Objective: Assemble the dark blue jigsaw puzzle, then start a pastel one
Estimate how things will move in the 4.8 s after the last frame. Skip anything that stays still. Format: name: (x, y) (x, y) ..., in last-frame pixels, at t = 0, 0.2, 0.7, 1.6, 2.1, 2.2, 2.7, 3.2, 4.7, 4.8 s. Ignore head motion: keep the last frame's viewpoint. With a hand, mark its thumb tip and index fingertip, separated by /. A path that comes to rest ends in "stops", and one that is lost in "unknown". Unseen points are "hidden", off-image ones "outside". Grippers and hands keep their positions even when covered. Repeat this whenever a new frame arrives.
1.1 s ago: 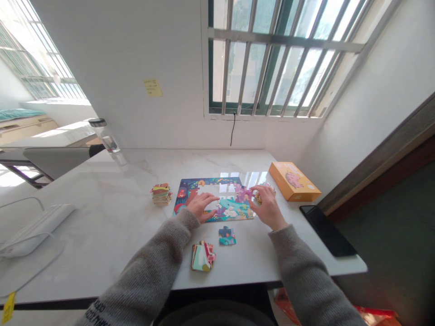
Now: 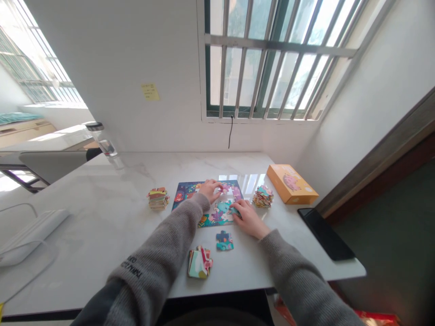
pink flower puzzle piece: (222, 189) (227, 189) (229, 191) (232, 191) stops
turquoise and pink puzzle piece: (263, 191) (263, 191) (263, 191) (263, 191) (264, 190) (264, 190) (265, 190) (240, 202) (231, 201) (231, 201)
left hand: (220, 193)/(222, 190) (225, 190)/(227, 188) (226, 192)/(227, 190) (224, 194)/(228, 191) (224, 194)/(228, 191) (224, 194)/(228, 191) (224, 195)/(228, 190) (232, 205)/(237, 197) (227, 201)/(229, 199) (227, 201)/(230, 199)
right hand: (235, 213)/(229, 208) (235, 213)/(230, 208) (235, 197)/(229, 188) (248, 191)/(242, 184) (270, 196)/(268, 193) (269, 196)/(268, 194) (270, 196)/(270, 191) (241, 211)/(238, 203) (235, 212)/(230, 203) (234, 211)/(230, 203)

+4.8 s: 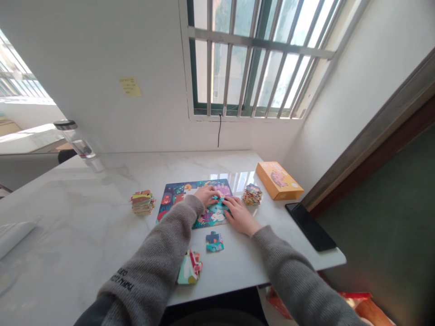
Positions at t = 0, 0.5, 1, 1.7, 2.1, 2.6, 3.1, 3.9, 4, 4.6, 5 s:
navy and orange puzzle piece: (252, 189) (252, 189) (252, 190) (253, 189) (236, 197) (230, 199) (229, 202) (228, 200) (227, 201) (199, 193) (198, 193)
left hand: (217, 201)/(220, 198) (215, 200)/(219, 199) (216, 199)/(220, 199) (216, 200)/(219, 199) (223, 205)/(227, 189) (227, 205)/(224, 195) (222, 208)/(232, 196) (224, 209)/(221, 198) (221, 209)/(221, 198) (196, 199)/(196, 190) (196, 201)/(196, 192)
right hand: (224, 211)/(220, 202) (231, 205)/(222, 198) (256, 194)/(255, 191) (254, 194)/(256, 189) (240, 202)/(239, 194) (234, 201)/(235, 196) (235, 202)/(234, 192) (231, 206)/(229, 197) (230, 207)/(228, 197) (226, 207)/(219, 205) (214, 194)/(210, 191)

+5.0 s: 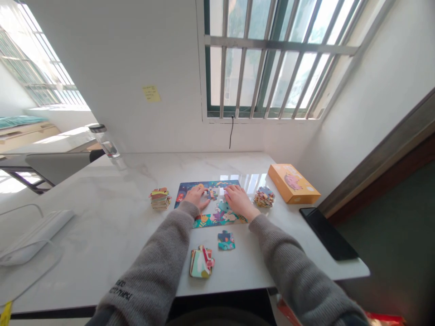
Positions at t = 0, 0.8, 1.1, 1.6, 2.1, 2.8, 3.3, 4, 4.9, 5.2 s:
blue puzzle piece with orange spot: (225, 238) (225, 238) (225, 238) (225, 238) (225, 238) (225, 238) (226, 239) (229, 212) (217, 192) (216, 192)
left hand: (208, 201)/(208, 192) (207, 196)/(207, 188) (207, 196)/(207, 189) (206, 196)/(209, 189) (209, 199)/(213, 193) (216, 208)/(216, 208) (216, 210)/(215, 212) (209, 207)/(211, 196) stops
right hand: (226, 195)/(222, 192) (225, 200)/(223, 194) (222, 199)/(220, 192) (214, 203)/(211, 192) (214, 202)/(211, 192) (230, 203)/(226, 204) (231, 250)/(227, 243) (231, 220)/(228, 213) (222, 194)/(218, 192) (222, 194)/(216, 191)

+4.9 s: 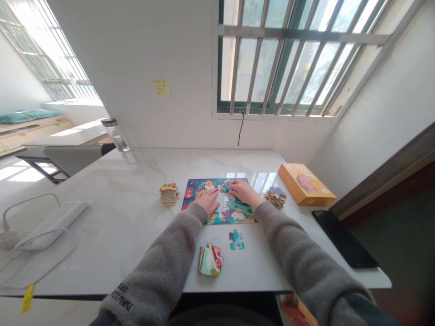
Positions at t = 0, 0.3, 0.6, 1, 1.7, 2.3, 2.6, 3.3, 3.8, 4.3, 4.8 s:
teal and purple puzzle piece: (237, 240) (237, 240) (237, 240) (237, 240) (237, 240) (237, 240) (237, 240) (233, 235) (220, 199) (221, 199) (211, 196)
left hand: (218, 204)/(219, 193) (218, 204)/(219, 193) (218, 204)/(219, 193) (222, 200)/(225, 191) (224, 201)/(227, 192) (222, 201)/(224, 192) (222, 201)/(224, 192) (211, 190)/(214, 188) (215, 210)/(218, 195) (213, 209)/(216, 197) (206, 203)/(208, 193)
right hand: (230, 192)/(226, 189) (231, 191)/(225, 189) (231, 192)/(225, 189) (235, 192)/(229, 188) (236, 195)/(230, 192) (238, 199)/(233, 196) (240, 232)/(237, 226) (239, 233)/(241, 232) (226, 199)/(226, 196) (230, 199)/(229, 195) (236, 199)/(231, 196)

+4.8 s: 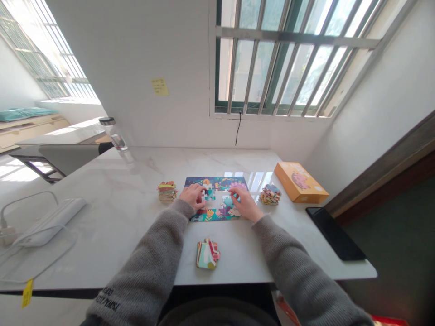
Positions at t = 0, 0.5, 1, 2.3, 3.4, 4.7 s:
teal and purple puzzle piece: (209, 194) (208, 195) (219, 198) (226, 193) (227, 195) (228, 197)
left hand: (204, 201)/(206, 191) (202, 200)/(204, 191) (212, 205)/(214, 195) (222, 197)/(223, 188) (221, 196)/(225, 192) (210, 197)/(213, 198)
right hand: (233, 196)/(228, 193) (231, 198)/(226, 196) (229, 201)/(224, 193) (239, 196)/(231, 192) (237, 200)/(230, 195) (238, 197)/(232, 184)

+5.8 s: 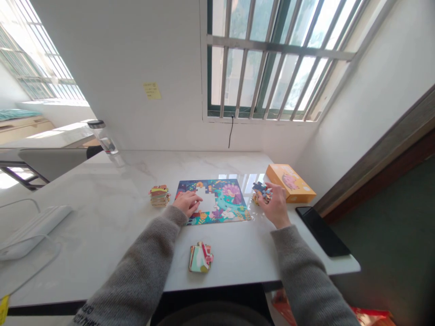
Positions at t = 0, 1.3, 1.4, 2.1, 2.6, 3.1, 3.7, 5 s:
dark navy puzzle piece: (261, 187) (211, 201) (211, 200) (213, 202) (215, 200) (213, 198) (211, 204) (200, 198)
left hand: (198, 202)/(201, 202) (209, 207)/(213, 194) (209, 205)/(212, 192) (207, 203)/(214, 195) (210, 208)/(213, 194) (211, 207)/(211, 193) (206, 211)/(212, 197) (186, 207)/(192, 202)
right hand: (261, 195)/(264, 185) (215, 203)/(213, 195) (215, 202)/(215, 197) (217, 201)/(218, 196) (218, 200)/(217, 197) (217, 199)/(219, 203) (217, 209)/(213, 202) (205, 202)/(202, 198)

